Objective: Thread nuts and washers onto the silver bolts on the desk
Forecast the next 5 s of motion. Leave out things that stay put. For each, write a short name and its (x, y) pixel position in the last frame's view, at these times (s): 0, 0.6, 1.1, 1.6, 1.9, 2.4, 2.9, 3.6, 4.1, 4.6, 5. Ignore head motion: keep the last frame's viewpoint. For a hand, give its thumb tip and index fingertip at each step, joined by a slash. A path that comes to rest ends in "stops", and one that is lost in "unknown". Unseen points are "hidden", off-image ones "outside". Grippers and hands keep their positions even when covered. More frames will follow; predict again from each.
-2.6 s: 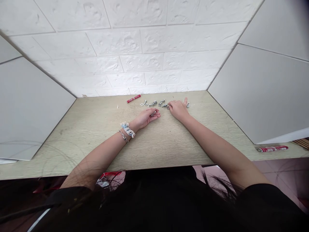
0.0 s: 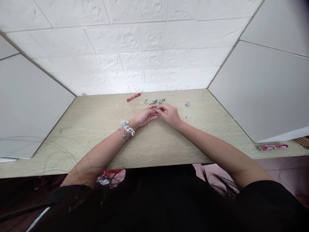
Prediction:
left hand: (157, 112)/(159, 107) (157, 107)/(155, 109) (157, 104)/(159, 110) (159, 107)/(158, 113) (157, 109)/(157, 114) (156, 108)/(156, 113) (155, 108)/(155, 112) (154, 108)/(156, 112) (156, 109)/(158, 113) (156, 109)/(156, 116) (156, 109)/(156, 115)

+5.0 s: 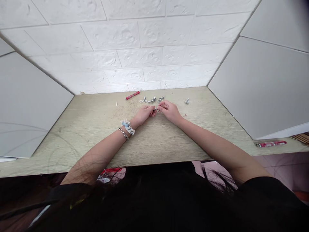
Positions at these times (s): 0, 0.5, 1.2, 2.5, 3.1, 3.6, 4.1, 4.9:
right hand: (157, 108)/(159, 107) (156, 107)/(160, 110) (156, 110)/(160, 108) (155, 106)/(158, 113) (156, 110)/(160, 114) (156, 108)/(158, 113) (158, 106)/(158, 110) (157, 111)/(154, 107)

